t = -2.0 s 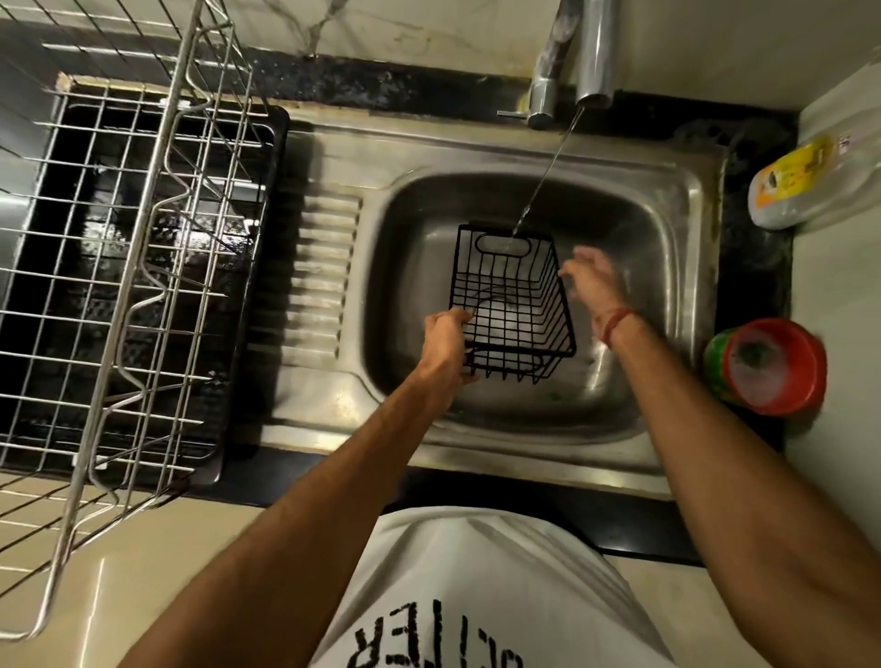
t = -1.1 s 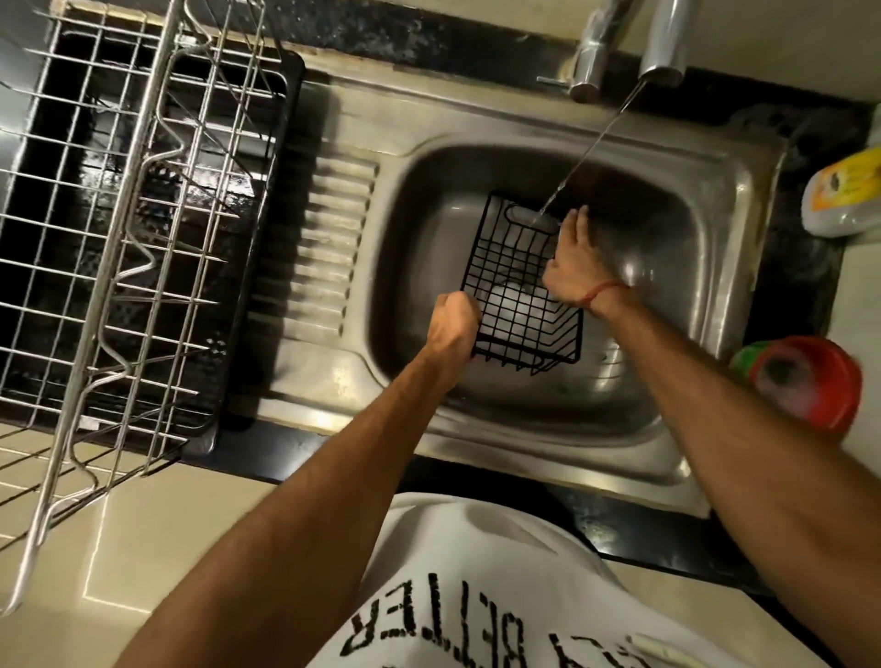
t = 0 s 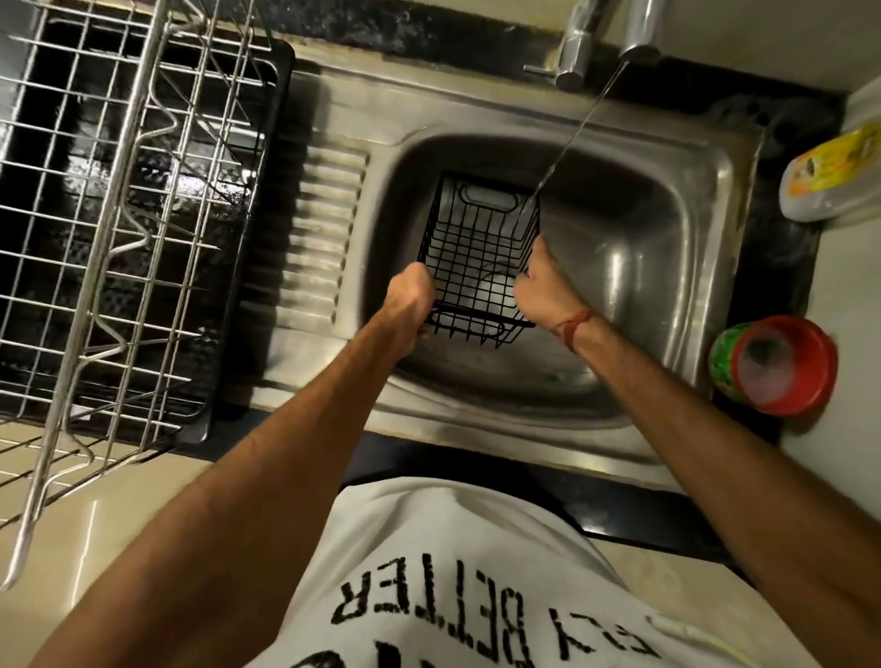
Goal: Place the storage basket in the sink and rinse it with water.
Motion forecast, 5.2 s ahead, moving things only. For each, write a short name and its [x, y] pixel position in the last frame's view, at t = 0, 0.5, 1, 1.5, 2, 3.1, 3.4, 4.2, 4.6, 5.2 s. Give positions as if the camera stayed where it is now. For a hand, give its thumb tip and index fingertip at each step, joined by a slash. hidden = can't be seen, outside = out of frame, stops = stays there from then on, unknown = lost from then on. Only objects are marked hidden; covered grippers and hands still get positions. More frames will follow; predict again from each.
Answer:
black wire storage basket: [479, 259] [492, 258] [546, 244] [525, 214] [523, 221] [549, 205] [556, 216] [576, 218] [546, 213] [532, 232]
left hand: [419, 289]/[438, 293] [460, 279]/[447, 280] [612, 270]/[533, 259] [479, 177]/[468, 159] [492, 180]/[459, 185] [594, 93]/[562, 143] [617, 104]/[579, 140] [632, 95]/[595, 163] [601, 98]/[586, 147] [482, 202]/[503, 239]
right hand: [519, 284]/[540, 230] [537, 241]/[528, 199] [521, 211]/[523, 187] [544, 182]/[514, 168] [569, 166]/[570, 190] [596, 113]/[595, 134] [642, 102]/[600, 154] [677, 132]/[636, 173] [622, 106]/[619, 163] [573, 156]/[583, 196]

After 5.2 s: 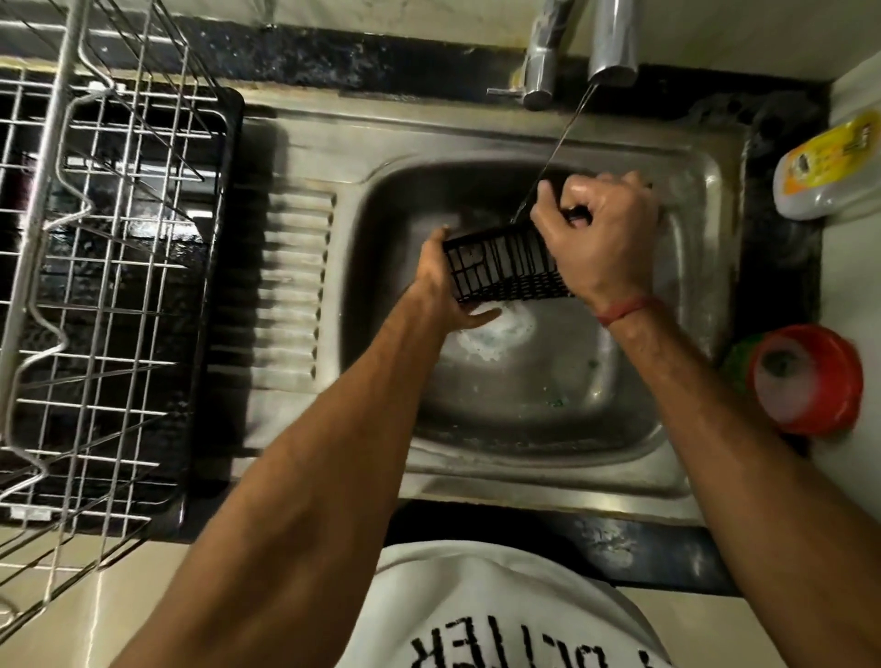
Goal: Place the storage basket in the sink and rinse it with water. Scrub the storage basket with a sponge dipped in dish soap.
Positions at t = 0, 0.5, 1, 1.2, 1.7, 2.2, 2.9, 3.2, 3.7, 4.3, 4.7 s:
black wire storage basket: [516, 262] [480, 287] [506, 303] [500, 315] [505, 318] stops
small green sponge: [779, 364] [779, 364] [779, 364] [779, 364] [779, 364] [779, 364] hidden hidden hidden hidden [812, 346]
chrome faucet handle: [502, 92] [502, 92] [502, 92] [502, 92] [502, 92] [502, 92] [513, 80] [547, 76] [565, 84] stops
left hand: [460, 231]/[488, 266] [446, 275]/[481, 293] [461, 299]/[453, 281] [451, 324]/[466, 298] [457, 328]/[474, 306] [471, 283]/[435, 249] [520, 175]/[533, 117] [553, 134]/[558, 89] [757, 362]/[740, 326] [753, 418]/[748, 357] [762, 415]/[751, 360]
right hand: [551, 180]/[566, 222] [509, 255]/[518, 248] [538, 332]/[550, 296] [534, 348]/[548, 309] [541, 353]/[551, 307] [549, 300]/[591, 251] [602, 193]/[616, 117] [603, 195]/[619, 96] [806, 383]/[795, 368] [767, 386]/[752, 369] [805, 359]/[800, 339]

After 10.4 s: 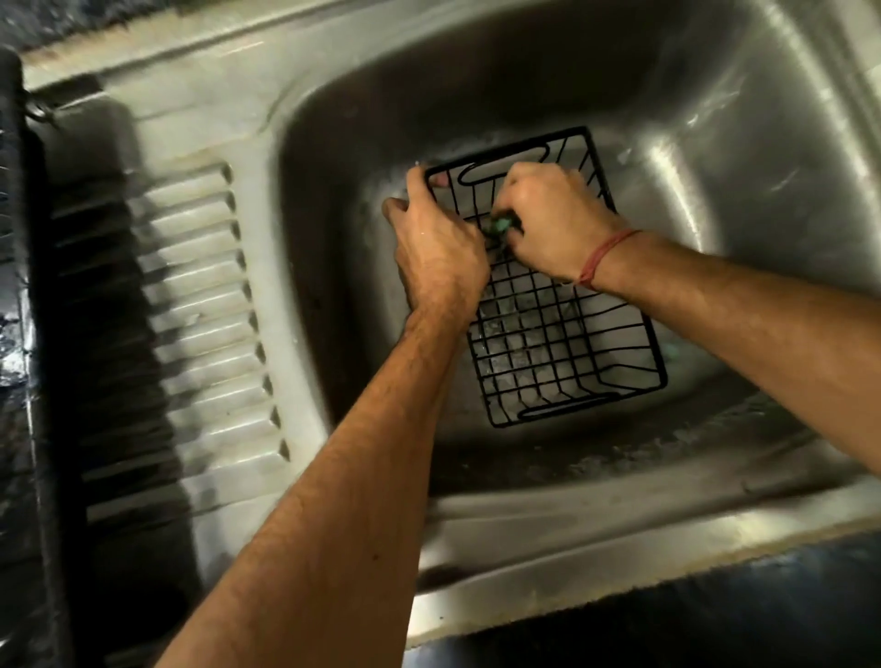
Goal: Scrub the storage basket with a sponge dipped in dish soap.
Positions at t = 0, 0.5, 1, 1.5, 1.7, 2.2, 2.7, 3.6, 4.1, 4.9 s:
black wire storage basket: [545, 278] [543, 282] [547, 288] [547, 283] [544, 283] [532, 273] stops
small green sponge: [502, 225] [487, 218] [483, 247] [505, 239] [487, 254] [494, 241] [493, 224] [524, 323] [536, 367] [486, 231]
left hand: [446, 219]/[430, 172] [431, 176]/[440, 178] [420, 179]/[445, 206] [419, 174]/[448, 197] [416, 173]/[445, 201] [427, 152]/[444, 188] [427, 153]/[437, 184] stops
right hand: [504, 227]/[493, 221] [489, 207]/[478, 218] [487, 246]/[481, 235] [512, 232]/[504, 226] [506, 257]/[497, 256] [507, 240]/[498, 234] [498, 221]/[489, 210] [532, 326]/[513, 313] [546, 370]/[522, 370] [500, 232]/[492, 220]

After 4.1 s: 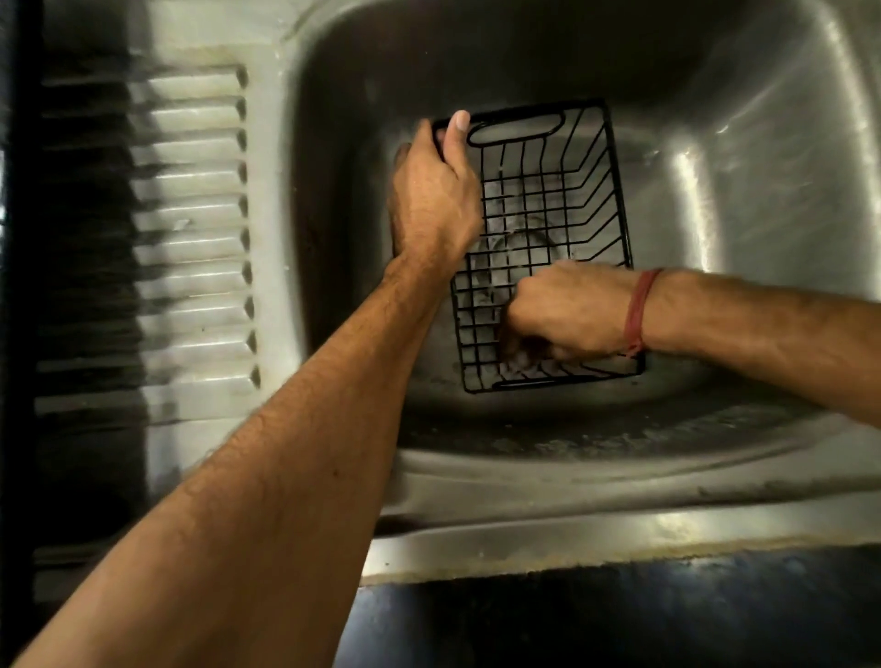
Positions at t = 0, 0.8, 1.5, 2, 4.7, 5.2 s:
small green sponge: [522, 348] [500, 203] [539, 281] [498, 216] hidden hidden
right hand: [531, 353]/[508, 349] [514, 206]/[507, 192] [544, 298]/[529, 277] [493, 210]/[499, 207] unknown

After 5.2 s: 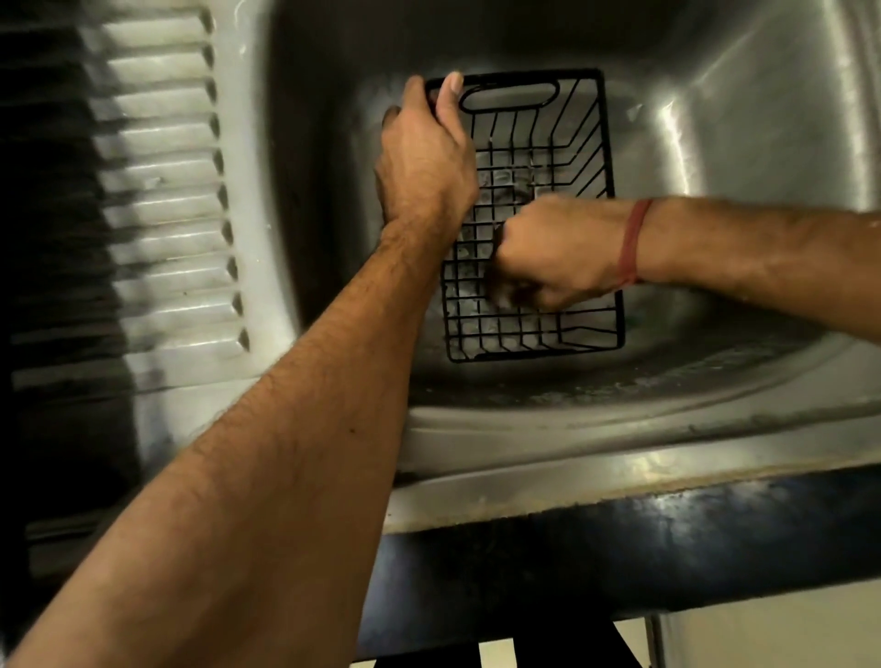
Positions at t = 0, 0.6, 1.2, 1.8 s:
small green sponge: hidden [511, 190] [521, 245] hidden

